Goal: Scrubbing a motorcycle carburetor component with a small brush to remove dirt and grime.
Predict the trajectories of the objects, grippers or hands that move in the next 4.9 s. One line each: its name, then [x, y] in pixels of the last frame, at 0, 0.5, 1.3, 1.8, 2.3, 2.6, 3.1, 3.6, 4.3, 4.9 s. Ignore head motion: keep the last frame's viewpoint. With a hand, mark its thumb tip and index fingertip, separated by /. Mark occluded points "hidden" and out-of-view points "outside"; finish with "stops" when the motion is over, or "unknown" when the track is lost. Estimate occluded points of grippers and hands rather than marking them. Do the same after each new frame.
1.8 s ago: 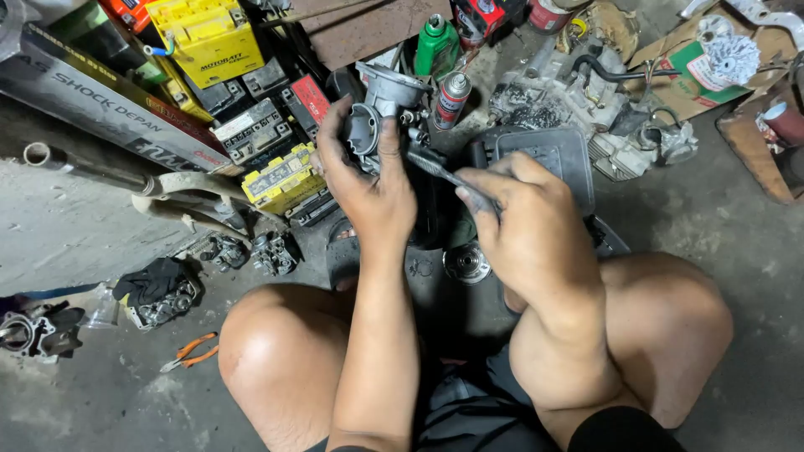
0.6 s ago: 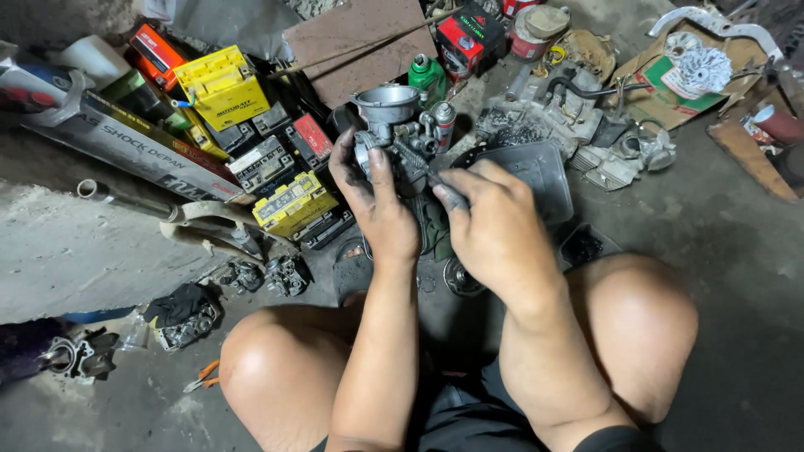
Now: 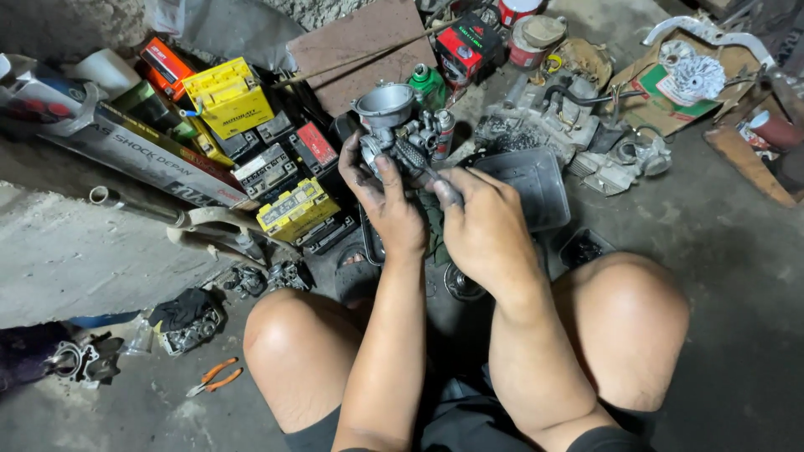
silver metal carburetor: [396, 133] [386, 131] [387, 134] [386, 138] [382, 142] [387, 143] [398, 148] [399, 148] [417, 150] [404, 148]
small dark toothbrush: [435, 176] [437, 184] [432, 174] [435, 184] [431, 190] [429, 194] [440, 182] [444, 172] [459, 172] [454, 174]
left hand: [381, 154]/[356, 137] [381, 156]/[352, 140] [378, 161]/[352, 144] [378, 163]/[353, 146] [381, 168]/[352, 152] [381, 167]/[354, 150] [401, 169]/[369, 152] [407, 172]/[373, 149] [435, 175]/[399, 150] [410, 171]/[375, 149]
right hand: [440, 188]/[429, 181] [443, 196]/[436, 189] [438, 182]/[431, 175] [446, 190]/[438, 187] [434, 197]/[429, 195] [432, 196]/[425, 191] [449, 191]/[444, 184] [448, 179]/[438, 169] [465, 175]/[455, 168] [456, 179]/[447, 171]

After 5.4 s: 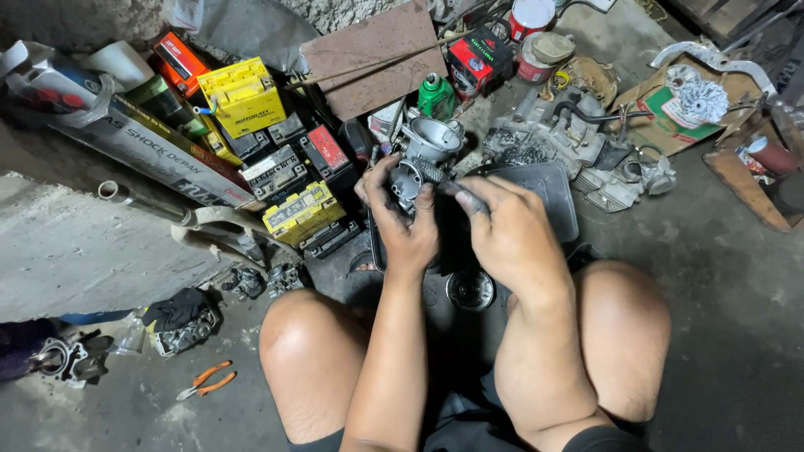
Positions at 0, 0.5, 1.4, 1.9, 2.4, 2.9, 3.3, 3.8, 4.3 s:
silver metal carburetor: [425, 157] [411, 154] [420, 164] [430, 167] [425, 170] [424, 174] [420, 175] [404, 166] [411, 164]
small dark toothbrush: [455, 190] [460, 193] [480, 173] [478, 174] [479, 179] [478, 179] [484, 181] [476, 196] [486, 159]
left hand: [435, 181]/[401, 155] [411, 177]/[379, 155] [396, 175]/[379, 151] [421, 180]/[400, 153] [399, 178]/[389, 154] [387, 174]/[397, 151] [378, 174]/[391, 150] [364, 175]/[369, 152] [375, 178]/[377, 156]
right hand: [463, 194]/[453, 185] [474, 202]/[460, 192] [480, 174]/[473, 167] [488, 179]/[484, 177] [484, 183]/[482, 178] [486, 183]/[484, 177] [494, 183]/[488, 179] [488, 200]/[484, 194] [466, 181]/[472, 173]

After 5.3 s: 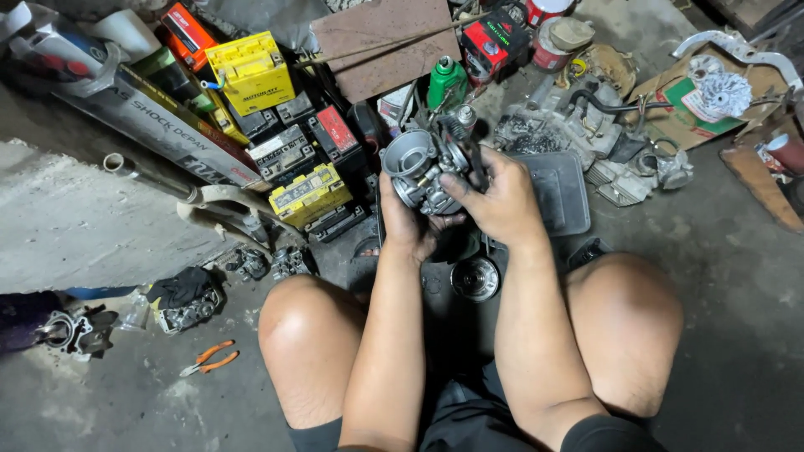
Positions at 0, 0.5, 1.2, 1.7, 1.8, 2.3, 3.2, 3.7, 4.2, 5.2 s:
silver metal carburetor: [427, 169] [388, 165] [377, 167] [369, 160] [372, 160] [388, 156] stops
small dark toothbrush: [470, 151] [465, 166] [463, 163] [461, 160] [453, 166] [441, 178] [442, 192] [443, 182] stops
left hand: [385, 155]/[424, 162] [349, 162]/[395, 159] [323, 173]/[378, 156] [326, 174]/[369, 151] [332, 169]/[373, 157] [352, 161]/[388, 155] stops
right hand: [437, 180]/[458, 175] [468, 171]/[473, 172] [451, 198]/[447, 203] [473, 164]/[464, 162] [461, 172]/[450, 172] [448, 183]/[444, 179] [454, 191]/[447, 192] [454, 188]/[449, 187] stops

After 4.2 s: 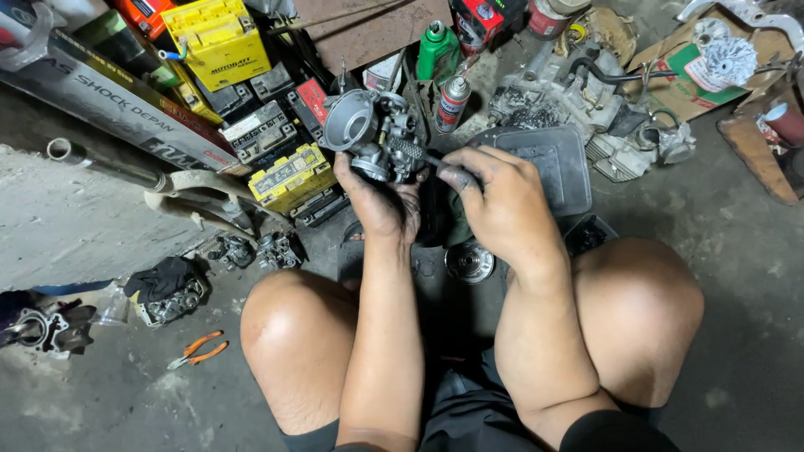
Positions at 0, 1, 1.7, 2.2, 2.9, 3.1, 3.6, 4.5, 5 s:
small dark toothbrush: [437, 162] [442, 162] [446, 162] [435, 165] [435, 174] [440, 164] [434, 178] [431, 171] [427, 168]

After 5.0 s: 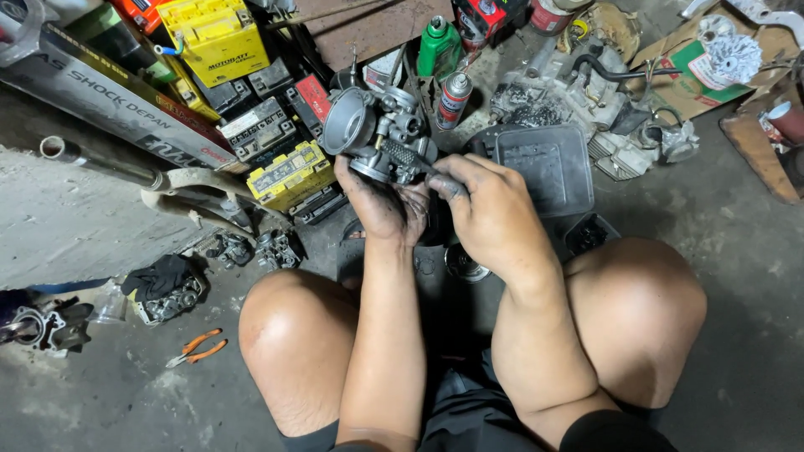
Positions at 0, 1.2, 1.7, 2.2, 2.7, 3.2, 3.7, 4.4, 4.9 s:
silver metal carburetor: [376, 134] [373, 135] [383, 133] [402, 126] [386, 129] [376, 130] [377, 129] [375, 124] [384, 126]
small dark toothbrush: [427, 167] [434, 183] [450, 180] [452, 171] [452, 177] [447, 185] [452, 165] [469, 169] [459, 175]
left hand: [326, 136]/[375, 131] [330, 141]/[366, 128] [347, 141]/[370, 119] [381, 142]/[380, 120] [359, 146]/[370, 128] [337, 145]/[378, 119] [330, 132]/[375, 112] [345, 138]/[366, 119] [357, 145]/[358, 127]
right hand: [440, 178]/[429, 178] [457, 191]/[445, 193] [461, 185]/[452, 182] [461, 175]/[456, 171] [464, 184]/[456, 184] [463, 191]/[453, 190] [462, 173]/[454, 171] [479, 175]/[472, 170] [467, 181]/[459, 176]

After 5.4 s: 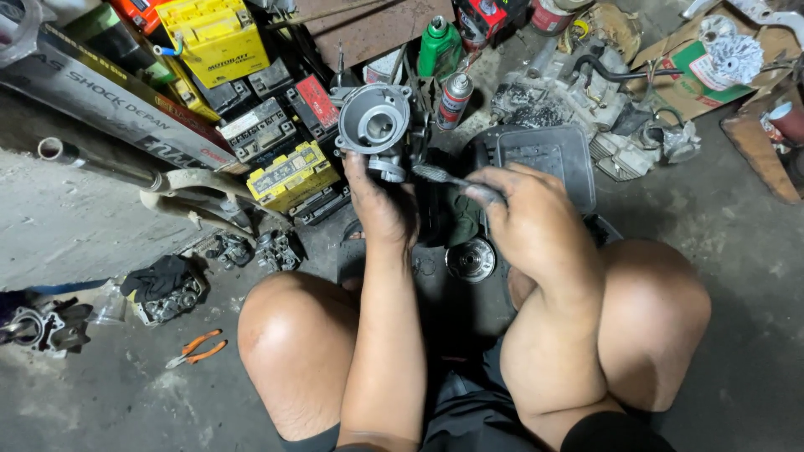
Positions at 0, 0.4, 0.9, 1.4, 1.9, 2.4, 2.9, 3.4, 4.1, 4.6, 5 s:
silver metal carburetor: [379, 129] [381, 130] [391, 130] [380, 129] [366, 132] [356, 135] [368, 129] [364, 125] [377, 120] [372, 125] [368, 121]
small dark toothbrush: [462, 183] [466, 181] [472, 184] [485, 170] [481, 161] [478, 153] [475, 145] [437, 185] [448, 177] [440, 170] [451, 167]
left hand: [353, 146]/[353, 125] [355, 152]/[356, 133] [363, 150]/[363, 130] [336, 143]/[372, 120] [325, 142]/[370, 126] [312, 151]/[357, 126] [314, 135]/[366, 121] [331, 128]/[364, 121] [357, 137]/[359, 139] [366, 136]/[343, 134] [382, 143]/[335, 138]
right hand: [473, 190]/[468, 184] [478, 187]/[472, 180] [486, 190]/[480, 186] [495, 181]/[495, 172] [445, 190]/[437, 187] [449, 190]/[441, 191] [482, 155]/[484, 150] [452, 195]/[447, 183] [460, 183]/[453, 174] [447, 181]/[439, 170] [461, 177]/[452, 167]

